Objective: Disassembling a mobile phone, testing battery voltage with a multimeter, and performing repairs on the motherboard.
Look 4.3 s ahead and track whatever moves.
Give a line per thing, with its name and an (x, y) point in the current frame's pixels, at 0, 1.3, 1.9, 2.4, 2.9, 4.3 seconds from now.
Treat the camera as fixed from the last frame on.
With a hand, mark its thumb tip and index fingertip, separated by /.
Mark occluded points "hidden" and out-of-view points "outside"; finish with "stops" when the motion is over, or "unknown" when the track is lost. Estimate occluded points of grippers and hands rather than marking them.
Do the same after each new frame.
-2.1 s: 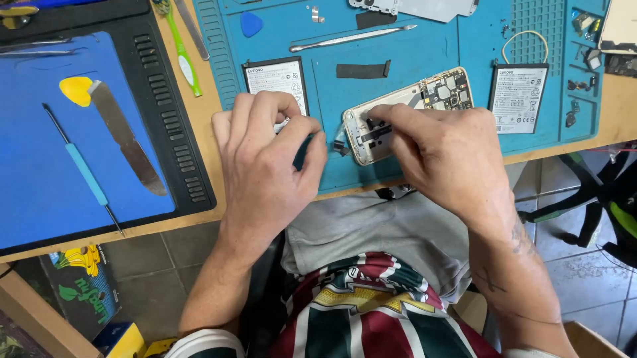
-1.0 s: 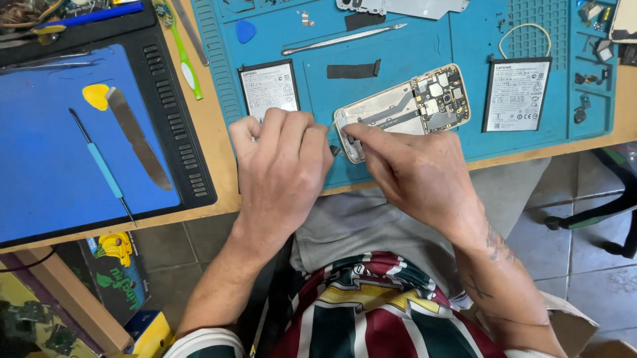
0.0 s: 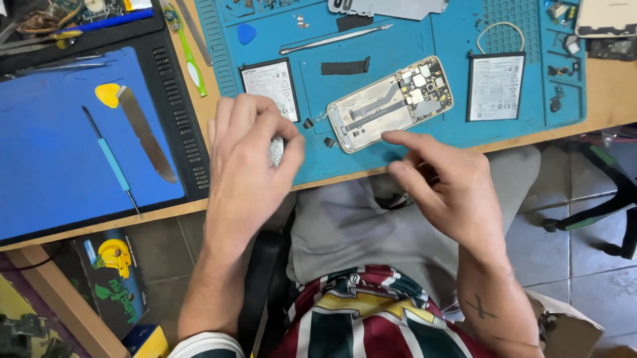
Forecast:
left hand: (293, 136)/(286, 141) (281, 186)/(294, 209) (458, 285)/(434, 285) unknown
right hand: (395, 164)/(387, 140) (435, 229)/(428, 211) (476, 251)/(468, 246) (570, 257)/(554, 253) outside unknown

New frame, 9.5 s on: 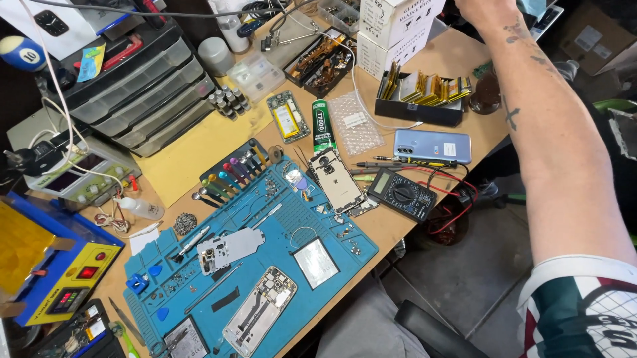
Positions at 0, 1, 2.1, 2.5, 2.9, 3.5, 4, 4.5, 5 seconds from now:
double-ended metal spudger: (212, 288) (212, 288) (212, 288) (212, 288) (212, 288) (212, 288) (206, 285) (212, 288) (262, 309)
opened phone chassis with motherboard: (260, 311) (260, 311) (242, 308) (248, 303) (247, 307) (249, 304) (259, 300) stops

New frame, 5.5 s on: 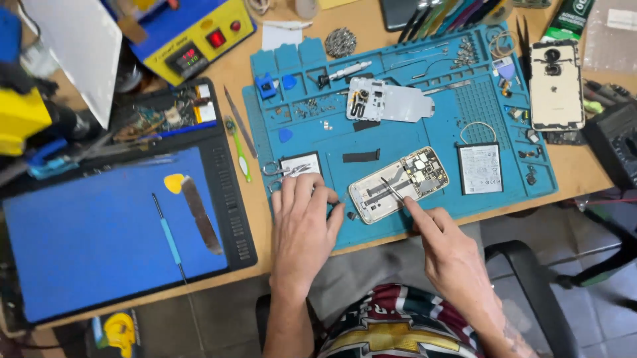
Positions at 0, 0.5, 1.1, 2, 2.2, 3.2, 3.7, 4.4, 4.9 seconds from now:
double-ended metal spudger: (400, 197) (397, 197) (396, 198) (397, 201) (398, 198) (390, 198) (387, 190) (382, 192) (378, 196)
left hand: (341, 204)/(331, 202) (345, 199)/(337, 192) (340, 199)/(336, 201) (342, 199)/(343, 189) (342, 205)/(342, 197) (346, 193)/(335, 205) (348, 192)/(336, 203) (353, 194)/(339, 209) (351, 194)/(339, 207)
right hand: (430, 236)/(406, 199) (428, 234)/(404, 202) (423, 225)/(402, 199) (429, 221)/(408, 202) (430, 221)/(409, 201) (412, 221)/(392, 196) (407, 220)/(387, 189) (401, 224)/(383, 190) (398, 227)/(377, 195)

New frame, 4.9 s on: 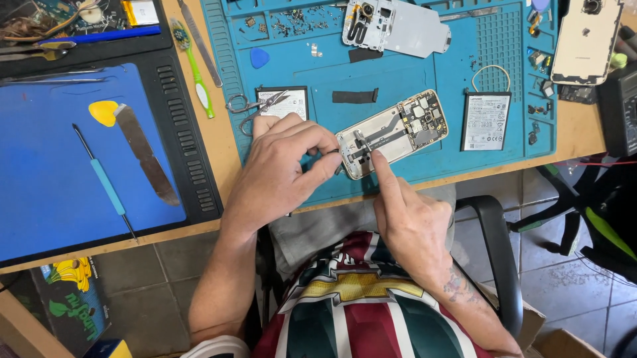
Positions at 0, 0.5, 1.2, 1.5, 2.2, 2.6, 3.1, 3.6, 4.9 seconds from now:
Lenovo phone battery: (486, 121) (486, 121) (486, 121) (486, 121) (486, 121) (496, 128) (410, 140) (382, 143) (363, 135)
double-ended metal spudger: (369, 151) (359, 155) (487, 76) (409, 78) (381, 66) stops
left hand: (343, 151)/(326, 166) (342, 148)/(328, 162) (331, 148)/(320, 164) (340, 150)/(330, 163) (344, 153)/(335, 161) (341, 149)/(330, 164) (341, 147)/(327, 164) (338, 151)/(326, 164) (336, 155)/(333, 141)
right hand: (388, 187)/(370, 151) (378, 193)/(360, 157) (493, 100)/(484, 71) (414, 75)/(411, 77) (470, 147)/(497, 86) (465, 162)/(506, 77) (416, 136)/(437, 142) (389, 140)/(409, 143) (365, 148)/(387, 142)

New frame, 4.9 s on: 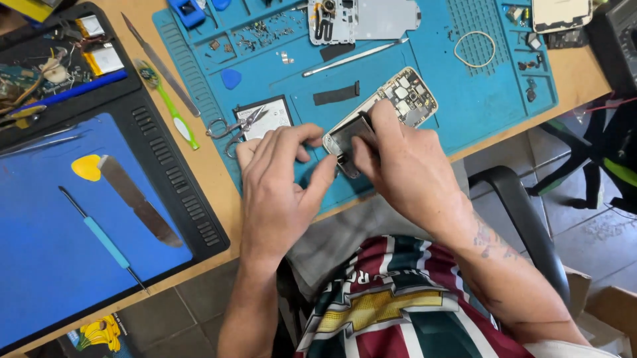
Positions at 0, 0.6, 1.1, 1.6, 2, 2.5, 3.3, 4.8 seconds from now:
Lenovo phone battery: (355, 134) (362, 145) (363, 143) (359, 147) (356, 147) (357, 159) (575, 97) (352, 118)
opened phone chassis with motherboard: (386, 109) (386, 109) (386, 109) (386, 109) (386, 109) (378, 128) (371, 134) (371, 134)
left hand: (331, 160)/(324, 146) (351, 162)/(334, 165) (330, 159)/(325, 169) (314, 162)/(311, 178) (305, 156)/(298, 164) (330, 164)/(327, 153) (380, 184)/(343, 128) (298, 153)/(295, 139)
right hand: (361, 147)/(381, 136) (359, 139)/(374, 134) (356, 139)/(369, 141) (357, 139)/(369, 135) (358, 136)/(374, 131) (364, 135)/(384, 133) (548, 91)/(548, 79) (380, 80)/(357, 111)

